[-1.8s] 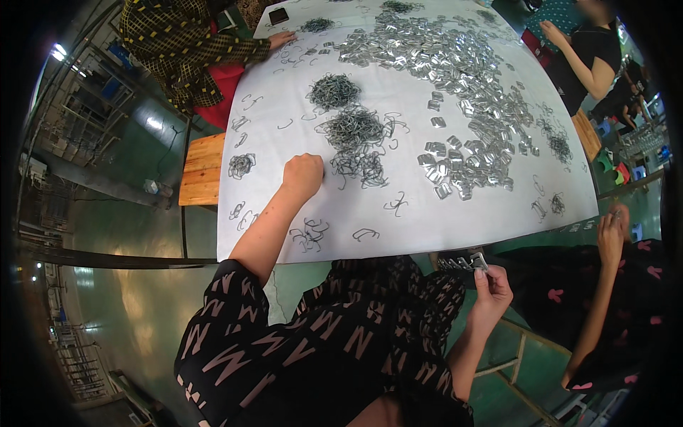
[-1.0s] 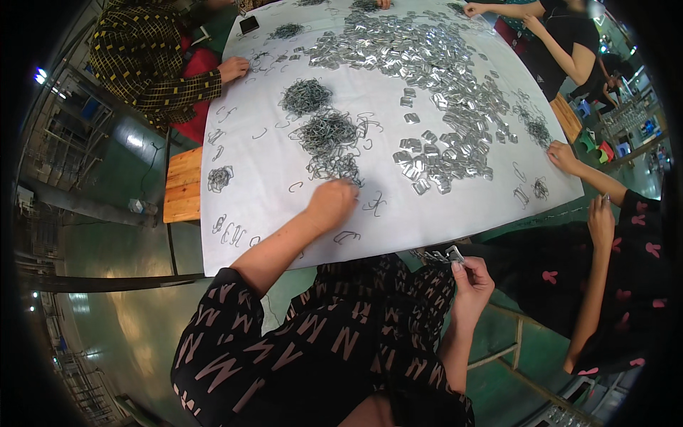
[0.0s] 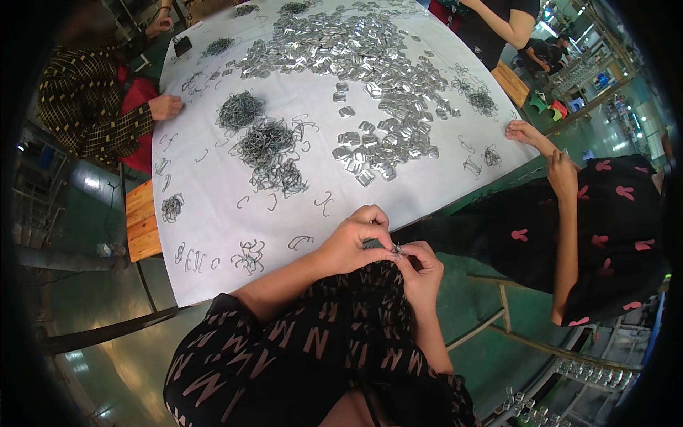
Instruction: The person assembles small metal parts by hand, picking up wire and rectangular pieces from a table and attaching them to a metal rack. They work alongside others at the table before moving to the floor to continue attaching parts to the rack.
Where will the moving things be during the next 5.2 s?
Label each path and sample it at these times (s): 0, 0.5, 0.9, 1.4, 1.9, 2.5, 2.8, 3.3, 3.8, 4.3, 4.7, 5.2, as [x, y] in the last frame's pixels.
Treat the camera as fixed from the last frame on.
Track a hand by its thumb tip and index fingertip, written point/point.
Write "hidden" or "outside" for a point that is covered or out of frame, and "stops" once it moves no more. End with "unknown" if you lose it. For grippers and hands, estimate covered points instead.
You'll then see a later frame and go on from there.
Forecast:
chain of metal buckles and wire hooks: [396, 252] [381, 249] [377, 252] [389, 241] [388, 244] [396, 245] [393, 241] [397, 238] [396, 238] [400, 243] [390, 240] [391, 242]
rectangular silver buckle: hidden hidden [393, 182] [394, 229] [396, 232] [402, 235] [413, 233] [415, 231] [414, 233] [419, 236] [411, 233] [405, 235]
left hand: [390, 256]/[387, 247] [388, 258]/[379, 253] [388, 263]/[378, 256] [388, 246]/[379, 243] [392, 251]/[385, 247] [392, 253]/[389, 245] [362, 229]/[362, 217] [301, 187]/[306, 180] [316, 181]/[315, 180] [290, 193]/[290, 192] [271, 209]/[270, 209] [295, 204]/[292, 202]
right hand: [394, 255]/[398, 249] [398, 202]/[403, 197] [388, 184]/[395, 179] [398, 237]/[400, 232] [399, 239]/[401, 235] [405, 242]/[406, 239] [414, 243]/[416, 238] [419, 241]/[421, 236] [417, 242]/[418, 238] [423, 245]/[423, 242] [416, 241]/[417, 239] [409, 243]/[410, 239]

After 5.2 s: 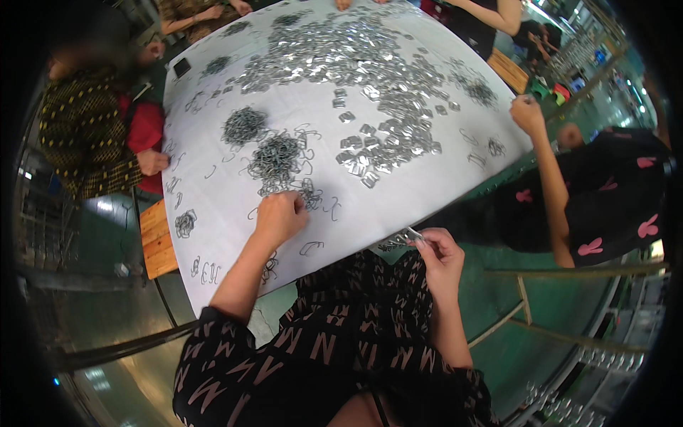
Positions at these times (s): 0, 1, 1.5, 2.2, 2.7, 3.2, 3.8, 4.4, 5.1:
chain of metal buckles and wire hooks: [399, 241] [393, 253] [384, 250] [396, 250] [396, 249] [401, 240] [404, 242] [402, 239] [396, 242]
rectangular silver buckle: [369, 180] [369, 180] [387, 183] [400, 237] [399, 236] [413, 233] [418, 235] [416, 234] [408, 235]
left hand: [304, 212]/[301, 210] [386, 254]/[387, 249] [383, 252]/[382, 247] [388, 255]/[390, 249] [389, 255]/[389, 248] [313, 200]/[315, 197] [280, 194]/[278, 192] [303, 197]/[301, 197] [388, 237]/[389, 232]
right hand: [417, 241]/[418, 237] [384, 213]/[388, 195] [384, 189]/[386, 186] [406, 248]/[404, 222] [408, 246]/[410, 225] [422, 242]/[424, 227] [426, 242]/[430, 226] [421, 244]/[425, 229] [414, 245]/[417, 228]

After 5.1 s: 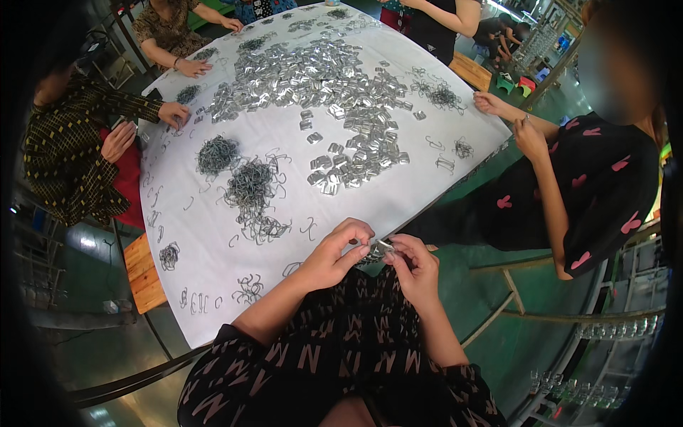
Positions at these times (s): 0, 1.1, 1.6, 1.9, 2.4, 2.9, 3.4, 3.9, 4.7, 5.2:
chain of metal buckles and wire hooks: [374, 253] [372, 254] [371, 257] [373, 257] [374, 242] [374, 245] [378, 246] [391, 238] [386, 242] [373, 255]
rectangular silver buckle: hidden hidden [365, 184] [370, 191] [377, 222] [374, 235] [394, 234] [401, 230] [389, 235] hidden
left hand: [365, 249]/[365, 245] [367, 251]/[368, 249] [366, 254]/[365, 252] [368, 252]/[368, 250] [368, 243]/[364, 239] [368, 250]/[365, 245] [283, 194]/[284, 192] [293, 199]/[293, 196] [376, 238]/[374, 233] [362, 245]/[363, 243]
right hand: [391, 254]/[392, 238] [375, 193]/[375, 177] [363, 187]/[367, 184] [371, 199]/[374, 191] [380, 229]/[382, 220] [380, 239]/[378, 225] [403, 237]/[403, 220] [408, 234]/[416, 214] [392, 239]/[399, 220] [376, 188]/[383, 179]

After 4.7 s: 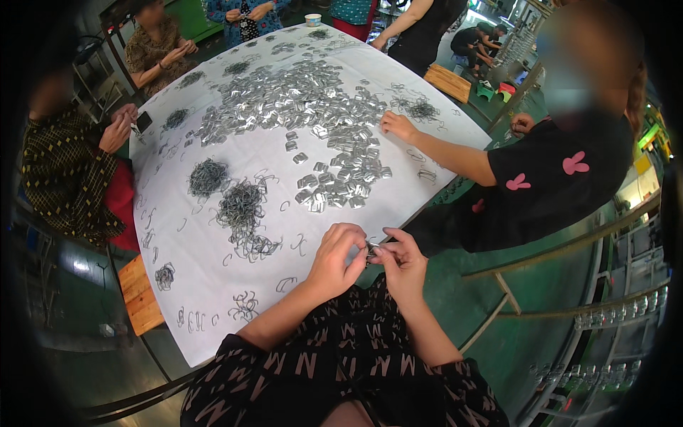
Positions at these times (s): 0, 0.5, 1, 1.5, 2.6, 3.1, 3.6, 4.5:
chain of metal buckles and wire hooks: [372, 252] [360, 266] [363, 275] [368, 268] [364, 263] [360, 259] [369, 253] [368, 259]
rectangular silver buckle: hidden hidden [368, 185] [377, 229] [370, 242] [379, 240] [386, 235] [383, 244]
left hand: [362, 249]/[360, 245] [350, 257]/[350, 255] [346, 257]/[347, 257] [359, 261]/[358, 257] [361, 262]/[361, 257] [301, 234]/[301, 228] [270, 239]/[271, 240] [372, 239]/[371, 237]
right hand: [378, 249]/[384, 230] [361, 203]/[368, 194] [364, 199]/[365, 192] [378, 232]/[377, 221] [375, 246]/[376, 234] [385, 247]/[392, 235] [391, 242]/[398, 231] [384, 250]/[392, 229]

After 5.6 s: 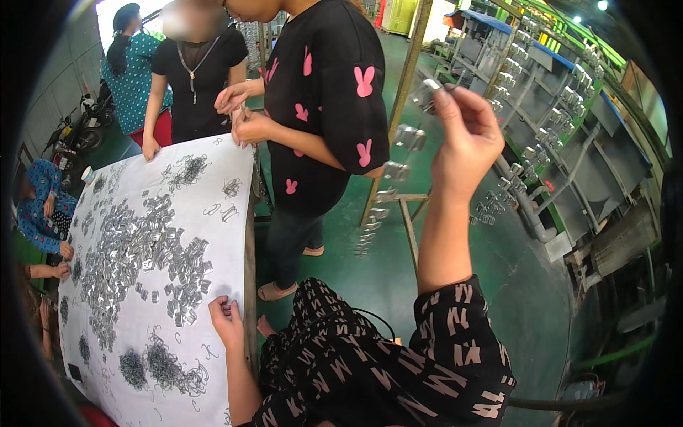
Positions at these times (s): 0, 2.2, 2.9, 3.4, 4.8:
chain of metal buckles and wire hooks: [395, 171] [513, 170] stops
rectangular silver buckle: hidden hidden [214, 288] [212, 287] [230, 291]
bent wire hook: hidden [178, 346] [213, 349] [211, 347] [228, 296]
left hand: [233, 303]/[227, 299] [181, 354]/[180, 351] [223, 353]/[220, 357] [226, 353]/[226, 355] [232, 302]/[227, 301]
right hand: [439, 93]/[448, 88] [414, 130]/[404, 119] [220, 294]/[215, 284] [215, 289]/[210, 279] [243, 296]/[223, 268]

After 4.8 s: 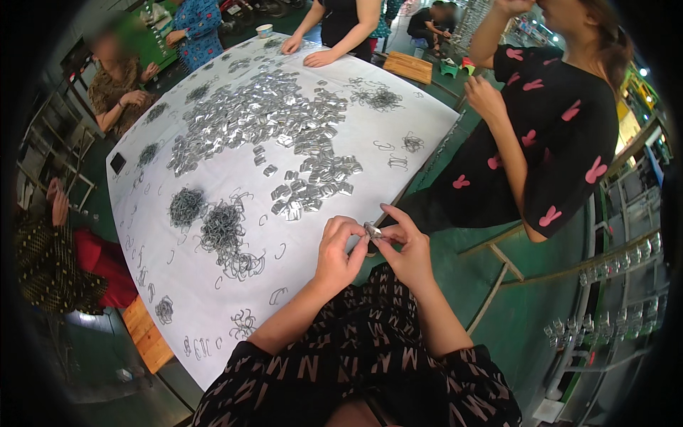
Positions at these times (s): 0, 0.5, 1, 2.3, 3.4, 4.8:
chain of metal buckles and wire hooks: [603, 323] [603, 323] [617, 325] [608, 328] [618, 324] [638, 291]
rectangular silver buckle: [372, 230] [425, 247] [458, 279] [523, 325] hidden hidden
bent wire hook: [365, 232] [422, 239] [460, 266] [517, 327] hidden hidden
left hand: [364, 239]/[361, 234] [419, 249]/[420, 246] [452, 272]/[453, 270] [511, 329]/[515, 325] [474, 297]/[477, 294] [378, 250]/[377, 234]
right hand: [377, 242]/[384, 207] [419, 252]/[431, 235] [542, 336]/[552, 341] [515, 330]/[514, 330] [545, 325]/[545, 326] [554, 207]/[566, 177]

